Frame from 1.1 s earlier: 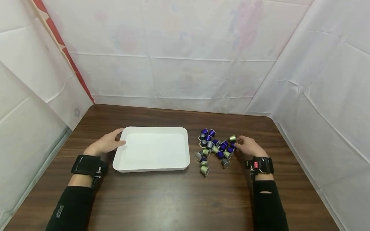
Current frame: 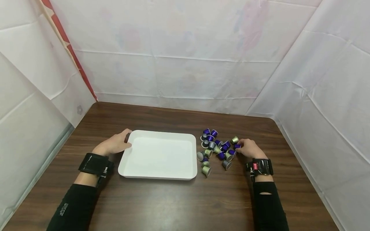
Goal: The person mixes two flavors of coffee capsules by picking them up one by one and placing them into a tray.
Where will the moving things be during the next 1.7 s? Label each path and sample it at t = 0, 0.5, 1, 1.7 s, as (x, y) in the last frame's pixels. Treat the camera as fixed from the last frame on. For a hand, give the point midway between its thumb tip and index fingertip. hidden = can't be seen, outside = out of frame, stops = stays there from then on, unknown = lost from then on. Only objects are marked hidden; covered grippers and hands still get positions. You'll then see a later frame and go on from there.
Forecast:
purple coffee capsule: (237, 146) (240, 143) (229, 139) (200, 143)
right hand: (232, 148) (234, 145) (221, 140) (195, 145)

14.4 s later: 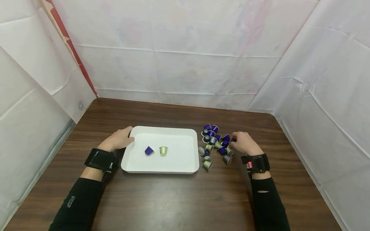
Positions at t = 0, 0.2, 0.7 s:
purple coffee capsule: (234, 139) (232, 139) (219, 138)
right hand: (227, 142) (224, 141) (211, 139)

